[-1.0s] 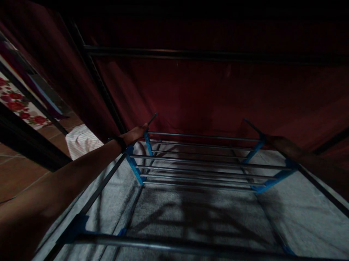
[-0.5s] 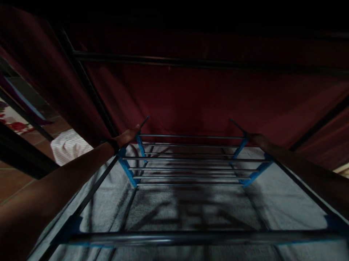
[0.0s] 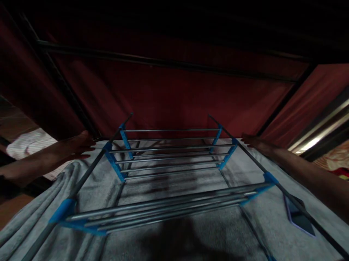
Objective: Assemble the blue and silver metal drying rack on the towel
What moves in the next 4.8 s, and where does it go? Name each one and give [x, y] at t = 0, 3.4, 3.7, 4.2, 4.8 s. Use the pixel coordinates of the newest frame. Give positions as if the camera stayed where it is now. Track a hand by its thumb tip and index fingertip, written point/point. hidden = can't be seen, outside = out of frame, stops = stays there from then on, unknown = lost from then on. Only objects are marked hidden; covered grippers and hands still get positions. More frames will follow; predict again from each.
blue and silver metal drying rack: [173, 173] [188, 198] stops
left hand: [91, 134]/[95, 141] outside outside outside outside
right hand: [243, 137]/[240, 138] outside outside outside outside

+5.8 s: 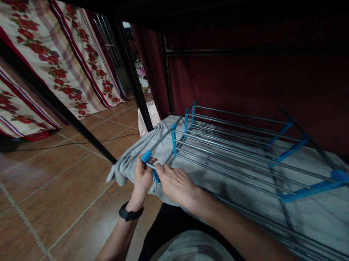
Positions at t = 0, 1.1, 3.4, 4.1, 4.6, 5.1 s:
left hand: [153, 163]/[151, 157] [153, 165]/[153, 161] [148, 151]/[157, 158] [152, 149]/[157, 150] [154, 149]/[159, 149] [144, 156]/[151, 152]
right hand: [167, 173]/[158, 165] [168, 173]/[159, 166] [199, 191]/[203, 192] unknown

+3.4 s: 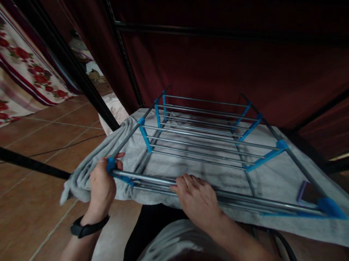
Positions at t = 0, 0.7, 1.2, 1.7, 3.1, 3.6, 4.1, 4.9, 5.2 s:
left hand: [104, 158]/[120, 164] [109, 154]/[119, 154] [111, 154]/[121, 153] [91, 168]/[104, 160] [110, 161]/[113, 160] [140, 189]/[135, 185] [147, 194]/[150, 188] [148, 193]/[154, 188] [146, 195]/[152, 190]

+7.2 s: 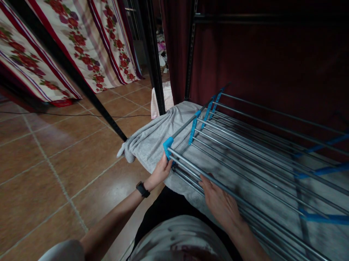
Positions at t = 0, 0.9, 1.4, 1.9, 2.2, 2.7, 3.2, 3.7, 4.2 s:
left hand: [173, 160]/[172, 150] [173, 162]/[173, 152] [173, 165]/[174, 164] stops
right hand: [204, 186]/[199, 181] [199, 196]/[188, 183] [201, 190]/[198, 185] [202, 189]/[199, 185] [202, 189]/[199, 183] [202, 187]/[199, 183] stops

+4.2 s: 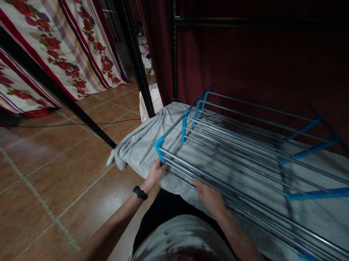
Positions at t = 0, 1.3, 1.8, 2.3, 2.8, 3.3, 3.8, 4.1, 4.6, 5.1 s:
blue and silver metal drying rack: [236, 158] [231, 150] [230, 149] [239, 156] [238, 155] [237, 151] [242, 151] [244, 153] [243, 152] [241, 152]
right hand: [196, 183]/[194, 182] [195, 183]/[191, 182] [196, 184]/[192, 184] [197, 184]/[193, 186] [196, 183]/[194, 185] [217, 202]/[214, 189] outside [316, 253]/[318, 242] [317, 252]/[311, 248] [317, 252]/[311, 248]

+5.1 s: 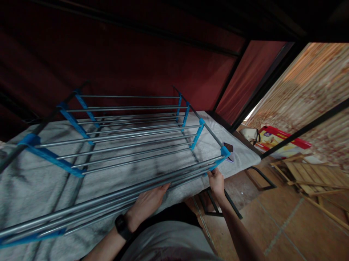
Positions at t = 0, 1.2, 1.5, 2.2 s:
left hand: [158, 195]/[171, 185] [135, 227]/[149, 217] [63, 257]/[66, 250] [69, 238]/[68, 235]
right hand: [209, 171]/[207, 171] [203, 192]/[202, 189] [160, 209]/[151, 205] [153, 202]/[149, 201]

